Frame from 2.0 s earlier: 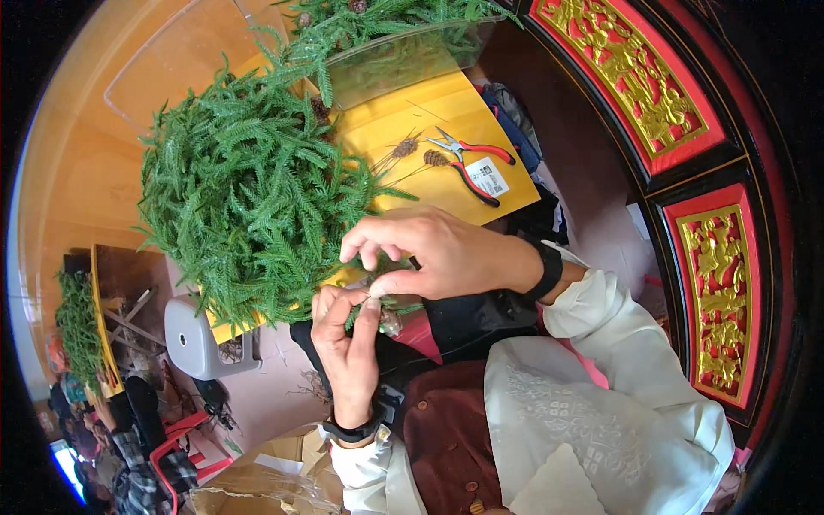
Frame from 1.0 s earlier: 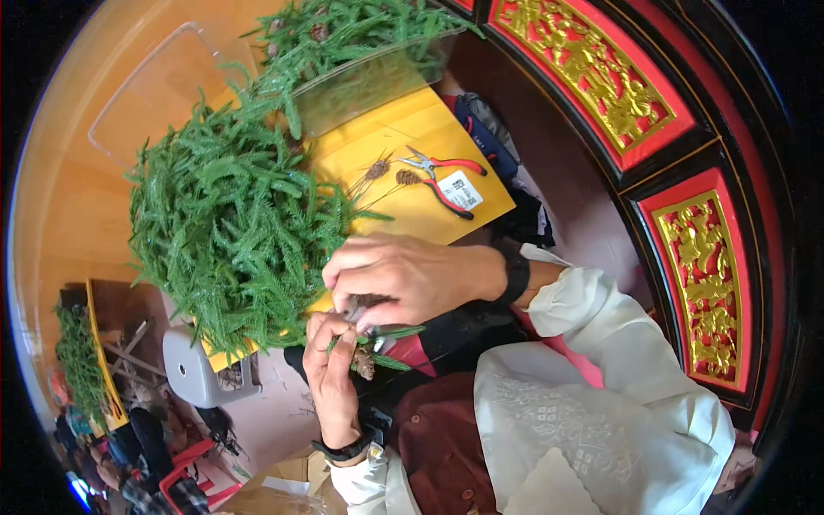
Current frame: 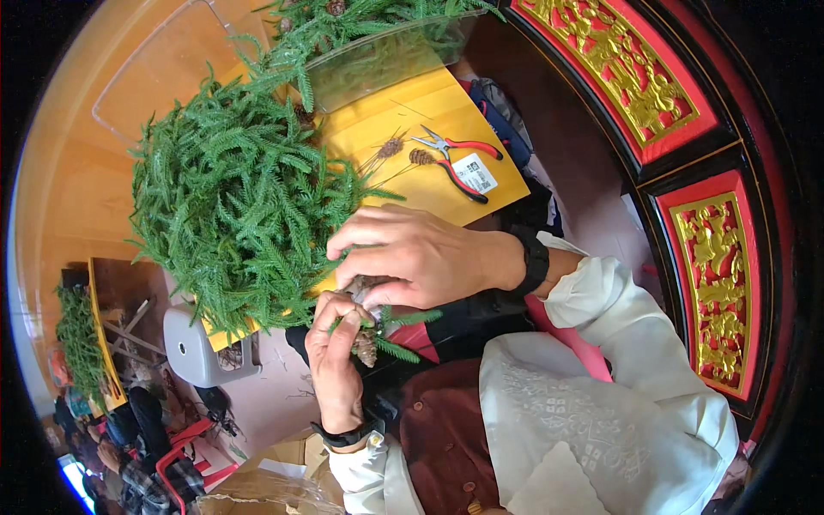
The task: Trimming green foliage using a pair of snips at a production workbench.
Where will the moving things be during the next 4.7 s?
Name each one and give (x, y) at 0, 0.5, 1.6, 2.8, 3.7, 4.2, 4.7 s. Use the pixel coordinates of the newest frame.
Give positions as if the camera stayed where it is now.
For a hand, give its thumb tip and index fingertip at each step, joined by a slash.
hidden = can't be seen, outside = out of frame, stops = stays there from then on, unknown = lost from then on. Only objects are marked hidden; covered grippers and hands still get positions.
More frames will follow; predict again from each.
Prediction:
red-handled needle-nose pliers: (453, 153) (453, 153) (458, 150) (379, 286) (385, 292) (386, 279) (387, 279)
green sprig with pine cone: (373, 332) (387, 332) (396, 304) (373, 355) (366, 324) (378, 331) (378, 325)
left hand: (356, 315)/(361, 326) (360, 323)/(370, 326) (364, 296)/(377, 307) (316, 334)/(341, 344) (336, 309)/(341, 311) (343, 315)/(354, 311) (346, 313)/(353, 306)
right hand: (369, 303)/(353, 285) (376, 307)/(362, 300) (482, 181)/(479, 136) (399, 300)/(372, 277) (416, 303)/(400, 289) (416, 287)/(395, 268) (408, 294)/(406, 271)

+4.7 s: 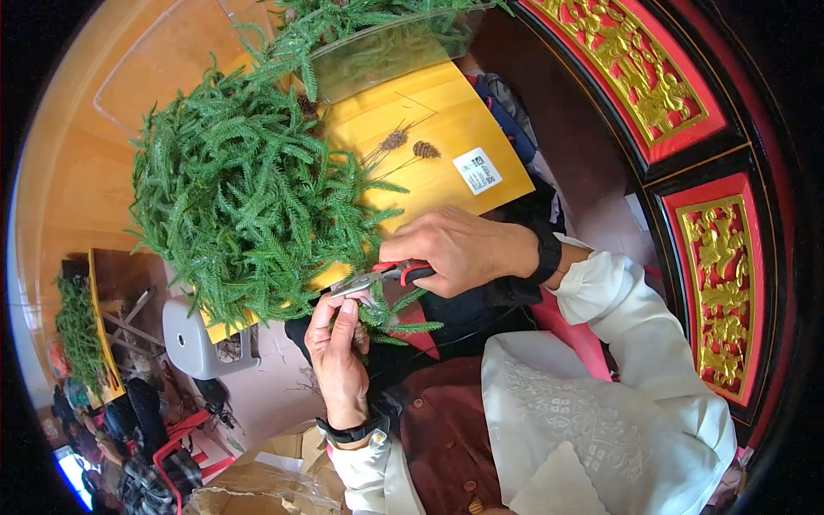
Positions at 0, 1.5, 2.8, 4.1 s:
red-handled needle-nose pliers: (389, 272) (392, 285) (383, 275) (422, 389)
green sprig with pine cone: (379, 318) (358, 308) (360, 312) (385, 426)
left hand: (346, 304)/(353, 298) (344, 304)/(341, 288) (345, 305)/(337, 292) (359, 427)/(352, 414)
right hand: (410, 286)/(408, 263) (425, 298)/(415, 277) (416, 275)/(395, 258) (451, 398)/(434, 379)

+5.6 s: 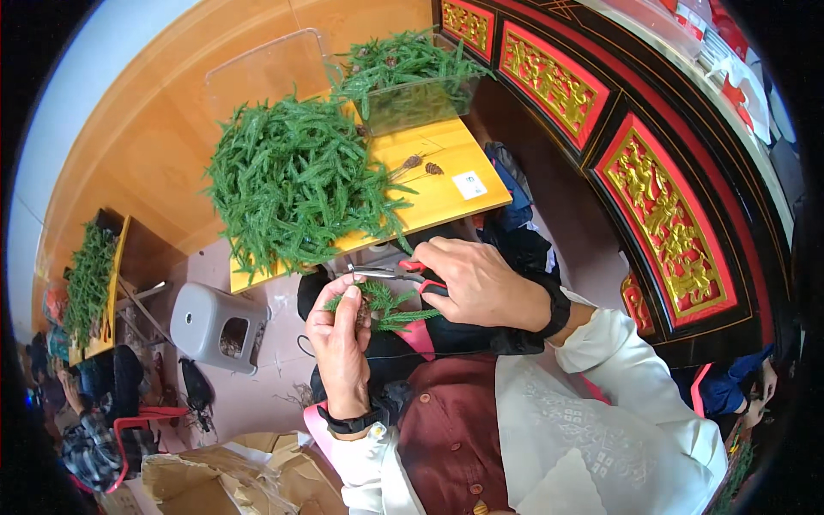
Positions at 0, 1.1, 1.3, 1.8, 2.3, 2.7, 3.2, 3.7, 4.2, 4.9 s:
red-handled needle-nose pliers: (407, 273) (342, 260) (340, 273) (351, 289) (357, 290) (350, 287) (360, 289) (366, 284) (356, 293) (342, 331)
green sprig with pine cone: (373, 306) (320, 311) (312, 317) (325, 324) (332, 323) (329, 329) (336, 328) (331, 332) (325, 330) (326, 390)
left hand: (350, 284)/(357, 277) (293, 304)/(289, 286) (290, 312)/(285, 292) (301, 316)/(294, 295) (306, 315)/(301, 295) (299, 320)/(296, 295) (307, 320)/(302, 297) (308, 327)/(302, 301) (308, 326)/(298, 300) (285, 387)/(287, 355)
right hand: (427, 293)/(430, 266) (379, 275)/(365, 250) (369, 299)/(359, 278) (379, 309)/(370, 297) (385, 308)/(393, 289) (372, 313)/(384, 297) (376, 315)/(391, 311) (376, 317)/(388, 301) (373, 324)/(385, 310) (385, 344)/(362, 311)

